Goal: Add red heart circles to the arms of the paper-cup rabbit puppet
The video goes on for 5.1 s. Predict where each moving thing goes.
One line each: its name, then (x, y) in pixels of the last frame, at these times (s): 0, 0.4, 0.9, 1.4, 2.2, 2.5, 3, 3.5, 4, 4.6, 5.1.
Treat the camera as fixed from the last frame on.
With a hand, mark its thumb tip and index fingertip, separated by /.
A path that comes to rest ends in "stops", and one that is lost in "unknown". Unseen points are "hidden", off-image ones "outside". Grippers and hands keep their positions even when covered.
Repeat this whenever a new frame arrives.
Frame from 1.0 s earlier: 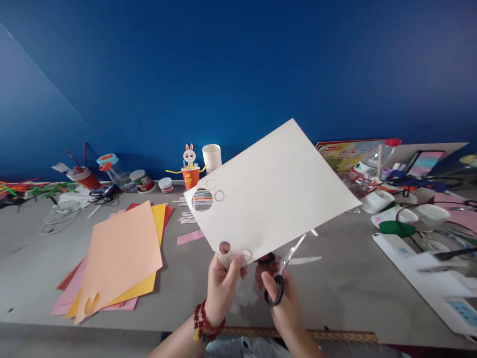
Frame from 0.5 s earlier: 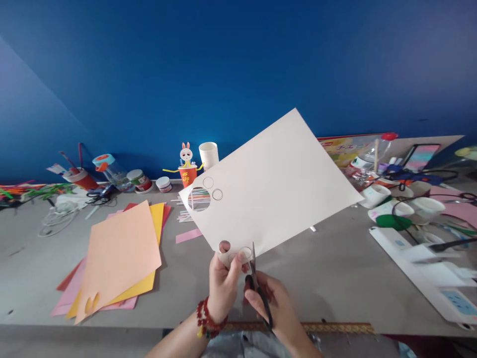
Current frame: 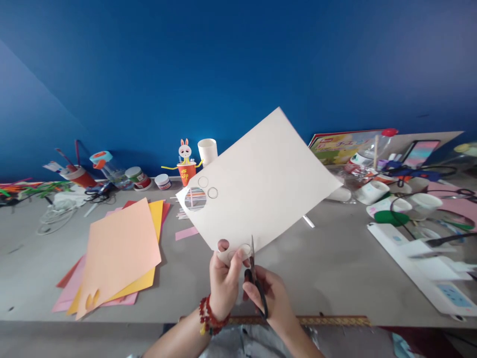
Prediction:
white paper sheet with circle holes: (259, 189) (244, 213) (245, 211) (245, 211) (247, 209) (246, 210) (248, 209) (248, 209) (248, 208) (251, 209) (254, 210)
black-handled scissors: (254, 272) (253, 271) (253, 271) (252, 270) (252, 271) (253, 269) (254, 270) (254, 268) (255, 266) (258, 265) (260, 264)
right hand: (243, 282)/(249, 288) (241, 284)/(251, 289) (239, 284)/(253, 291) (238, 282)/(253, 292) (243, 280)/(255, 293) (244, 278)/(256, 293) (246, 276)/(258, 291) (244, 276)/(259, 286) (245, 274)/(260, 287) (248, 277)/(271, 286) (251, 277)/(274, 283)

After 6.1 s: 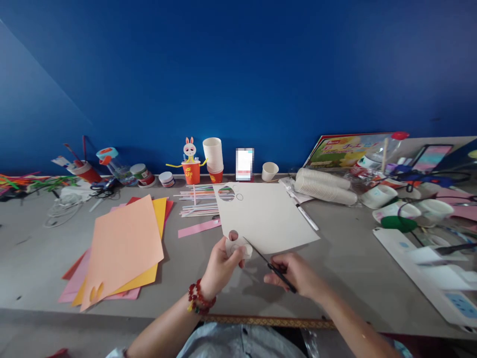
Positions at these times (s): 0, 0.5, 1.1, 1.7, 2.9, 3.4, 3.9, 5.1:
white paper sheet with circle holes: (264, 217) (265, 217) (269, 223) (267, 222) (272, 220) (278, 218) (281, 239) (296, 243)
black-handled scissors: (268, 264) (270, 263) (271, 267) (269, 266) (285, 245) (289, 259) (274, 285) (267, 268)
left hand: (246, 244)/(237, 242) (247, 242)/(239, 238) (247, 242)/(240, 236) (247, 242)/(241, 233) (256, 251)/(251, 239) (251, 245)/(252, 245) (245, 241)/(244, 237) (252, 246)/(256, 243)
right hand: (260, 278)/(287, 281) (260, 275)/(288, 279) (261, 281)/(285, 287) (259, 279)/(280, 285) (262, 250)/(268, 249) (264, 264)/(269, 261) (262, 302)/(283, 306) (258, 279)/(270, 288)

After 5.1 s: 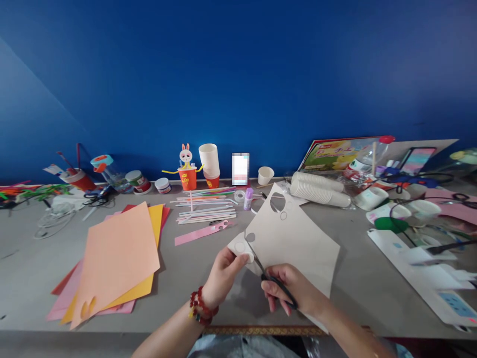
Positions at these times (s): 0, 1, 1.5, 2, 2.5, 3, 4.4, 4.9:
white paper sheet with circle holes: (292, 249) (294, 247) (295, 245) (295, 245) (296, 245) (299, 246) (281, 238) (309, 254)
black-handled scissors: (265, 274) (265, 273) (264, 272) (264, 272) (264, 272) (266, 273) (278, 278) (272, 299)
right hand: (256, 287)/(268, 295) (256, 283)/(269, 295) (255, 284)/(269, 293) (255, 286)/(269, 292) (254, 286)/(272, 293) (257, 287)/(276, 294) (269, 295)/(293, 300) (274, 327)/(269, 322)

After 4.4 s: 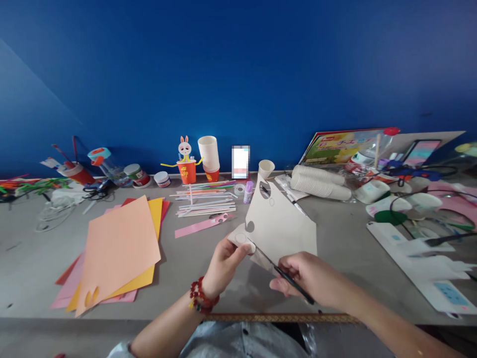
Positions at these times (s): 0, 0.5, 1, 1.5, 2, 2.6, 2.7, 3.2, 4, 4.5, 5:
white paper sheet with circle holes: (281, 231) (309, 246) (285, 248) (289, 246) (291, 244) (290, 242) (289, 242) (288, 245) stops
black-handled scissors: (277, 268) (271, 288) (259, 261) (259, 251) (260, 252) stops
left hand: (250, 243)/(251, 248) (254, 249)/(257, 243) (243, 237)/(247, 234) (248, 238)/(253, 236) (248, 239)/(253, 233) (247, 241)/(251, 238) (247, 241)/(251, 238) (248, 241)/(251, 240) (248, 242)/(250, 240) (248, 241)/(250, 241) (249, 242)/(249, 244)
right hand: (268, 285)/(291, 290) (272, 315)/(267, 310) (256, 271)/(268, 278) (257, 253)/(262, 269) (259, 264)/(268, 267) (258, 263)/(268, 269) (258, 265)/(269, 269) (259, 265)/(272, 273) (260, 268)/(271, 272) (261, 267)/(273, 271) (261, 264)/(278, 270)

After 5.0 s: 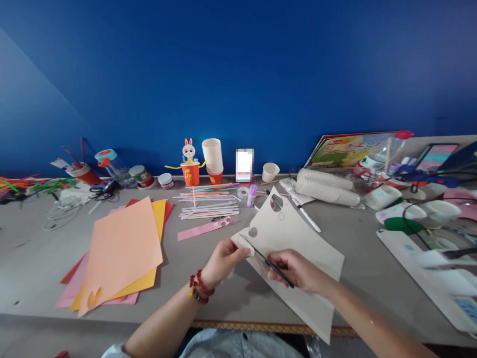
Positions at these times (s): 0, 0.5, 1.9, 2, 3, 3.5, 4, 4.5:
white paper sheet with circle holes: (294, 254) (288, 255) (270, 264) (269, 263) (270, 272) (268, 272) (271, 269) (272, 270)
black-handled scissors: (267, 261) (277, 273) (277, 276) (274, 280) (267, 260) (264, 256) (264, 250) (269, 249)
left hand: (252, 248)/(253, 250) (250, 245)/(249, 245) (240, 236)/(235, 238) (240, 234)/(234, 237) (247, 236)/(241, 242) (245, 235)/(240, 240) stops
right hand: (265, 271)/(282, 278) (282, 289)/(287, 292) (270, 297)/(279, 298) (269, 304)/(280, 303) (254, 277)/(271, 279) (254, 269)/(270, 274) (257, 263)/(276, 266) (264, 263)/(286, 265)

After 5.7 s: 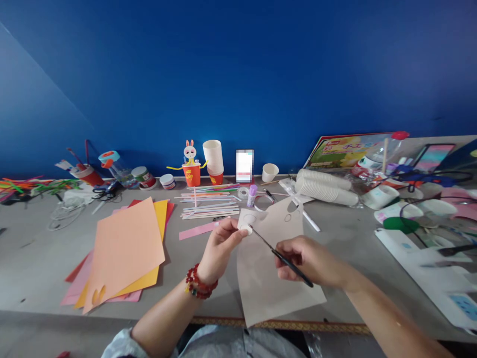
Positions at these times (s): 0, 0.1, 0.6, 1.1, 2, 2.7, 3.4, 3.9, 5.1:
white paper sheet with circle holes: (274, 263) (272, 260) (266, 267) (235, 274) (241, 278) (244, 280) (244, 283) (244, 283) (243, 279)
black-handled scissors: (277, 254) (281, 257) (302, 231) (262, 209) (271, 208) (266, 214) (269, 213) (268, 211) (300, 263)
left hand: (247, 230)/(243, 233) (244, 229)/(241, 232) (240, 225)/(237, 227) (237, 214)/(233, 218) (248, 259)/(256, 243) (244, 240)/(250, 227) (249, 227)/(247, 236) stops
right hand: (273, 275)/(284, 273) (277, 273)/(289, 274) (272, 235)/(276, 212) (255, 218)/(254, 204) (260, 218)/(263, 210) (259, 225)/(262, 217) (253, 227)/(259, 219) (252, 226)/(258, 217) (285, 266)/(296, 264)

